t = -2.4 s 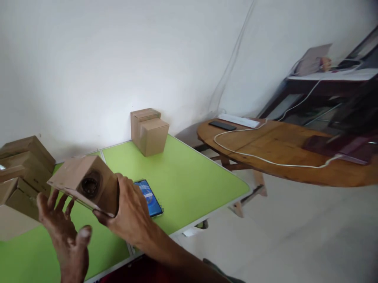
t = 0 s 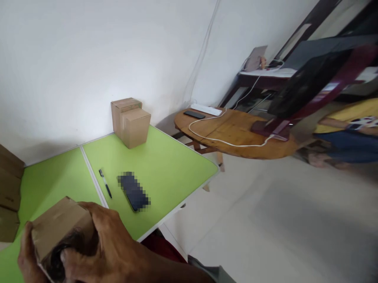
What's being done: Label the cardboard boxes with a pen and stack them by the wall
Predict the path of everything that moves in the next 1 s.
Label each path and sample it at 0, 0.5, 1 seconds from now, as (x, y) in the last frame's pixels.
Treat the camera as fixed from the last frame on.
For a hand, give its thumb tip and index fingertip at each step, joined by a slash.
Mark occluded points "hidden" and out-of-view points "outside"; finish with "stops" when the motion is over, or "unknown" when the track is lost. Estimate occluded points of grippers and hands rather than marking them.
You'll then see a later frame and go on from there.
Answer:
long cardboard box with round hole: (62, 236) (78, 238) (91, 240)
black pen: (105, 183) (104, 179) (123, 195)
right hand: (50, 266)/(61, 225) (95, 187)/(98, 183) (117, 193)/(112, 198)

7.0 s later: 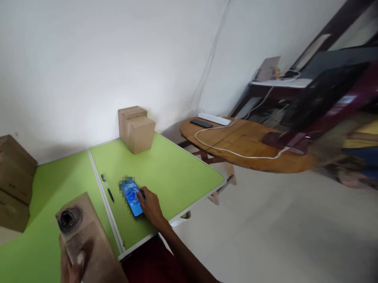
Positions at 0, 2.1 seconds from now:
left hand: (78, 241)/(70, 227) (101, 167)/(85, 158)
right hand: (138, 192)/(136, 195) (148, 135)/(150, 133)

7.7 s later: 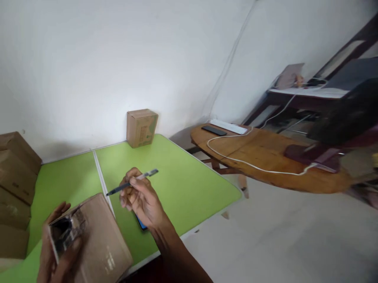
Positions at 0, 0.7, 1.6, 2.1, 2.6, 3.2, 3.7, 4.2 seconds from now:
taped cardboard box with torn corner: (93, 242) (108, 257) (100, 251) (98, 252) (95, 252) (96, 260) (108, 246) (119, 233)
black pen: (132, 182) (130, 235) (155, 159) (127, 176) (110, 186) stops
smartphone: (142, 222) (142, 222) (142, 222) (142, 222) (142, 215) outside hidden hidden
left hand: (77, 225)/(61, 200) (96, 235)/(79, 203) (90, 237)/(70, 206) unknown
right hand: (124, 175)/(123, 183) (101, 238)/(91, 233) (135, 161)/(127, 165) unknown

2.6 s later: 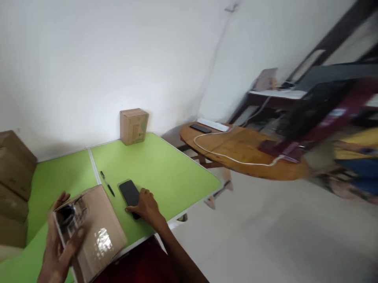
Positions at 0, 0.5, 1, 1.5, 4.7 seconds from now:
taped cardboard box with torn corner: (92, 232) (92, 238) (103, 227) (113, 217) hidden
smartphone: (131, 198) (143, 236) hidden hidden (142, 176)
left hand: (81, 218)/(65, 195) (76, 226)/(62, 201) unknown
right hand: (129, 211)/(137, 196) (152, 226)/(145, 219) outside/(73, 233) outside/(87, 230) (147, 124)/(147, 125)

